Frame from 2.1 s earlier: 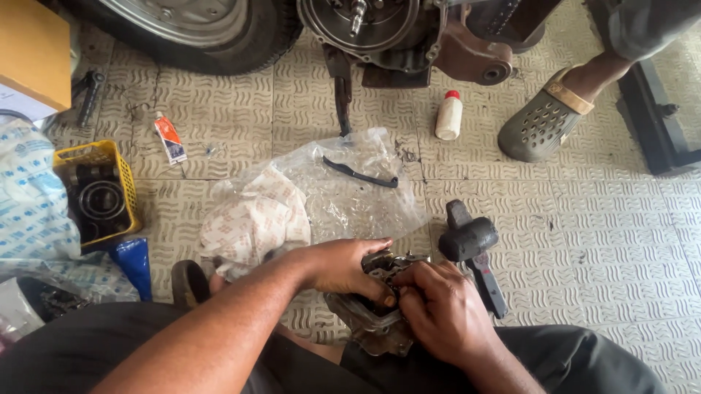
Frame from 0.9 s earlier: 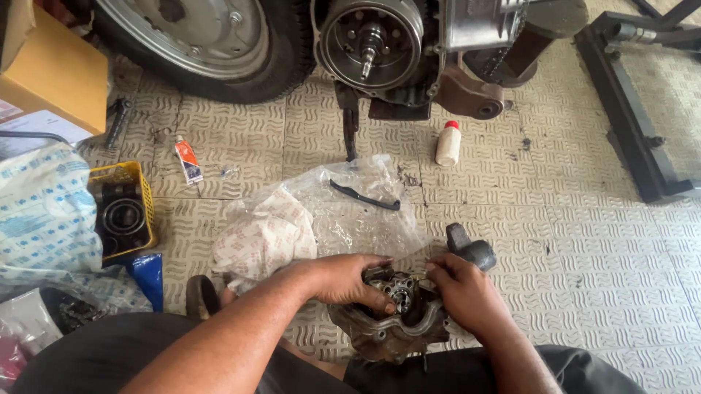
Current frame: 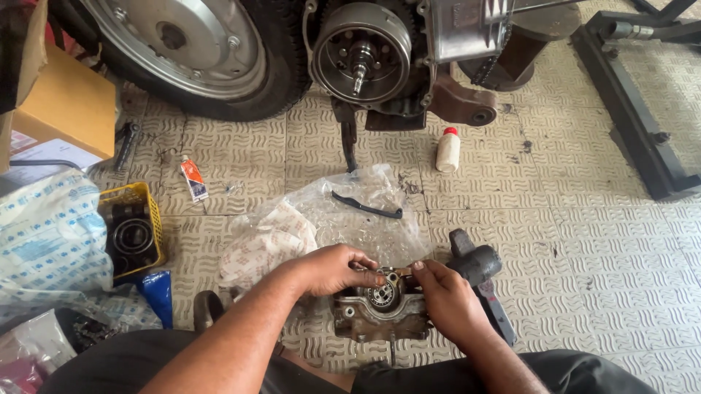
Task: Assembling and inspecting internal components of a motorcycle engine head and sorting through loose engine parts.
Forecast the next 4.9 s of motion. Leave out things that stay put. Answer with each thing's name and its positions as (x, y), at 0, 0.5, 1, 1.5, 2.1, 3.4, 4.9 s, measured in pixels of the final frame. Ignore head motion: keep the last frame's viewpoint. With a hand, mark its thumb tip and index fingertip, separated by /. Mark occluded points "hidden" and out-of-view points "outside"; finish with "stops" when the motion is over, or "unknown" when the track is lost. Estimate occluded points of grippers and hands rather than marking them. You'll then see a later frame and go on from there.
metal engine cylinder head: (381, 306) (381, 298) (381, 293) (381, 293) (382, 294) (383, 279) (378, 301)
green-handled screwdriver: hidden hidden hidden hidden hidden (524, 194) (388, 241)
left hand: (384, 286)/(375, 268) (376, 279)/(376, 264) (375, 276)/(373, 264) (373, 275)/(373, 266) (375, 273)/(371, 266) (389, 252)/(376, 246) (357, 265)/(371, 241)
right hand: (416, 264)/(416, 271) (418, 257)/(419, 265) (418, 257)/(419, 263) (419, 258)/(419, 264) (420, 256)/(419, 265) (459, 241)/(458, 233) (394, 240)/(394, 214)

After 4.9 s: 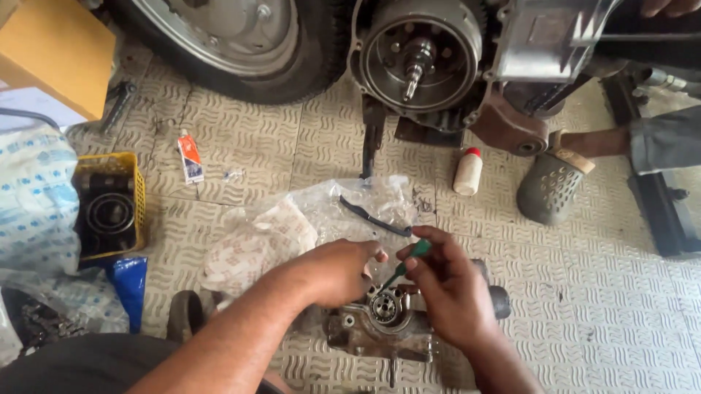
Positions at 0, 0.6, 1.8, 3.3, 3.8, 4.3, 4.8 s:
metal engine cylinder head: (381, 326) (375, 325) (377, 324) (401, 329) stops
black rubber mallet: (490, 302) (490, 302) (490, 302) (450, 217) (441, 226) (488, 262) (524, 309)
green-handled screwdriver: (405, 264) (398, 256) (396, 257) (389, 260) (385, 260) (387, 259) (396, 265)
left hand: (364, 283)/(381, 257) (392, 290)/(383, 272) (398, 285)/(377, 279) (395, 280)/(387, 268) (394, 281)/(389, 271) (400, 274)/(388, 269) (409, 283)/(401, 282)
right hand: (412, 263)/(414, 233) (396, 269)/(399, 234) (400, 270)/(391, 236) (467, 266)/(490, 246) (456, 280)/(474, 258) (486, 305)/(516, 310) (519, 348)/(521, 313)

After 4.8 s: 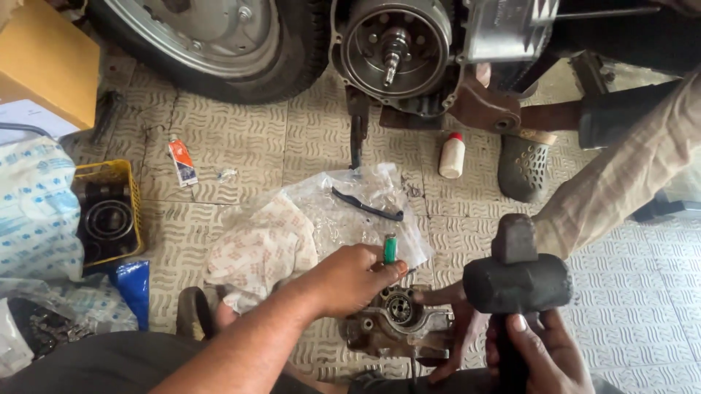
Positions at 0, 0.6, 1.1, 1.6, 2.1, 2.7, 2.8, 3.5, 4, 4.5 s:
black rubber mallet: (517, 285) (493, 285) (492, 279) (484, 277) (455, 235) (576, 176) (452, 231) (451, 248) (551, 269) (559, 288)
green-handled screwdriver: (390, 253) (383, 233) (399, 248) (399, 252) (403, 265) (405, 264) (402, 270) (401, 274) (403, 242) (399, 243)
left hand: (404, 269)/(397, 269) (395, 251)/(386, 239) (408, 266)/(399, 259) (409, 270)/(398, 267) (411, 273)/(413, 270) (406, 279)/(410, 277) (403, 283)/(409, 280) (405, 286)/(405, 287) (412, 262)/(419, 263) (412, 262)/(405, 256)
right hand: (515, 322)/(514, 289) (495, 321)/(502, 293) (495, 316)/(492, 294) (492, 317)/(501, 282) (481, 287)/(490, 220) (509, 270)/(517, 232) (498, 279)/(504, 246) (485, 300)/(494, 259) (529, 311)/(554, 264) (540, 323)/(554, 294)

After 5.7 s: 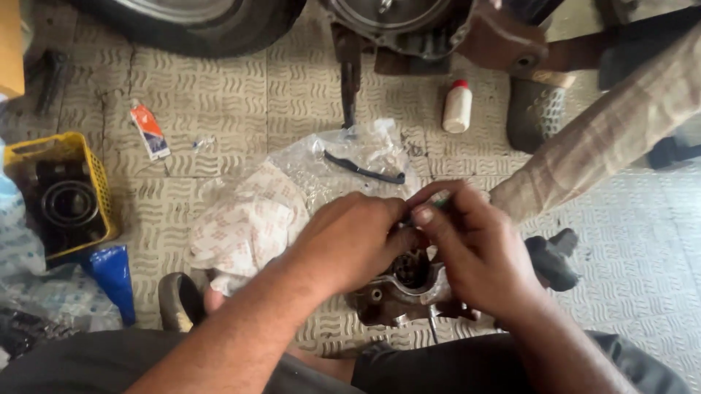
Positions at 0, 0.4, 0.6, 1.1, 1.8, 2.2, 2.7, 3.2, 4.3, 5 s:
metal engine cylinder head: (405, 290) (387, 288) (388, 288) (391, 282) (399, 280) (399, 283) (398, 286) (398, 286) (372, 291) (372, 295)
green-handled screwdriver: (434, 204) (409, 228) (402, 236) (431, 229) (454, 219) (470, 210) (444, 230) (460, 222) (399, 263) (381, 264)
short steel rocker shaft: hidden hidden hidden hidden hidden hidden (418, 226) (405, 211) (363, 256) hidden
left hand: (413, 240)/(399, 230) (343, 259)/(351, 247) (337, 264)/(347, 256) (378, 265)/(391, 243) (381, 242)/(368, 266) (372, 266)/(374, 262) (387, 255)/(390, 261) (381, 202)/(390, 203) (352, 270)/(357, 266) (335, 264)/(338, 267)
right hand: (419, 224)/(411, 212) (400, 237)/(406, 225) (392, 248)/(397, 228) (413, 240)/(415, 223) (453, 216)/(453, 200) (450, 205)/(445, 201) (422, 237)/(424, 214) (431, 235)/(422, 210) (397, 272)/(389, 255) (384, 273)/(384, 254)

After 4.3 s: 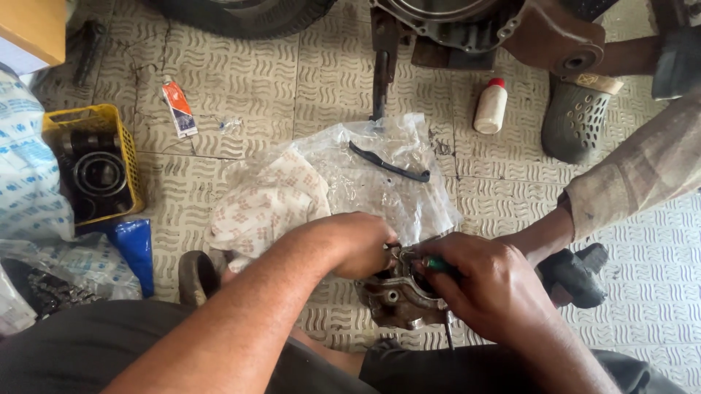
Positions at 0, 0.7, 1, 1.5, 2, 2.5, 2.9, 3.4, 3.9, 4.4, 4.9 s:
metal engine cylinder head: (402, 290) (401, 293) (401, 296) (419, 285) (405, 293) stops
green-handled screwdriver: (434, 264) (413, 262) (429, 251) (494, 223) (454, 246) (452, 246) (452, 233) (454, 240) (455, 239) (460, 242) (461, 243)
left hand: (382, 267)/(387, 262) (364, 258)/(366, 261) (371, 262)/(372, 261) (383, 265)/(386, 249) (378, 267)/(384, 259) (386, 267)/(383, 257) (373, 263)/(378, 259) (376, 264)/(376, 258) (367, 258)/(386, 256) (376, 260)/(382, 262) (371, 257)/(383, 253)
right hand: (431, 273)/(424, 255) (415, 272)/(416, 252) (419, 263)/(421, 251) (450, 234)/(443, 228) (428, 248)/(430, 248) (424, 243)/(429, 246) (423, 230)/(430, 258) (422, 244)/(425, 259) (424, 238)/(426, 249) (427, 240)/(428, 248) (428, 242)/(426, 248)

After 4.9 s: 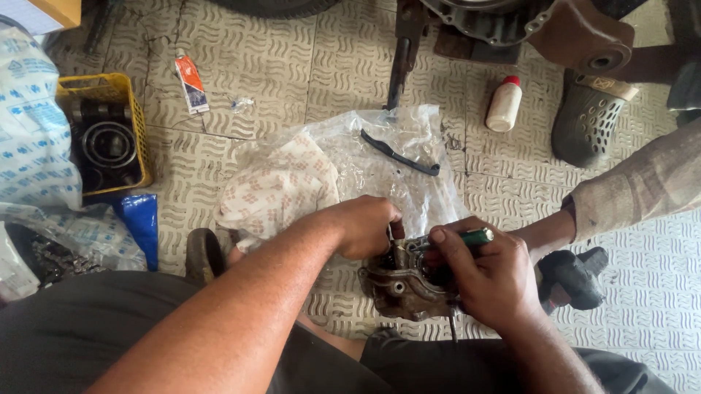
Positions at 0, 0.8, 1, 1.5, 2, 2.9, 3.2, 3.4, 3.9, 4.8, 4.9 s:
metal engine cylinder head: (409, 283) (407, 285) (408, 284) (408, 284) (408, 284) (408, 279) (425, 277) (426, 280) (416, 277) (413, 294) (413, 294)
green-handled screwdriver: (472, 239) (451, 248) (468, 243) (472, 243) (471, 244) (469, 241) (592, 215) (524, 233) (465, 245) (467, 247) (471, 250)
left hand: (379, 247)/(391, 244) (376, 247)/(385, 252) (377, 247)/(385, 252) (378, 247)/(385, 250) (379, 246)/(385, 250) (373, 243)/(389, 244) (384, 242)/(392, 238) (397, 221)/(390, 224) (400, 214)/(375, 250) (396, 245)/(411, 279) (396, 243)/(383, 252)
right hand: (440, 235)/(436, 242) (430, 243)/(438, 249) (437, 237)/(435, 245) (440, 235)/(435, 242) (438, 237)/(435, 242) (434, 236)/(437, 247) (569, 205)/(558, 210) (502, 227)/(492, 221) (443, 247)/(454, 227) (435, 255)/(441, 248) (436, 253)/(442, 238)

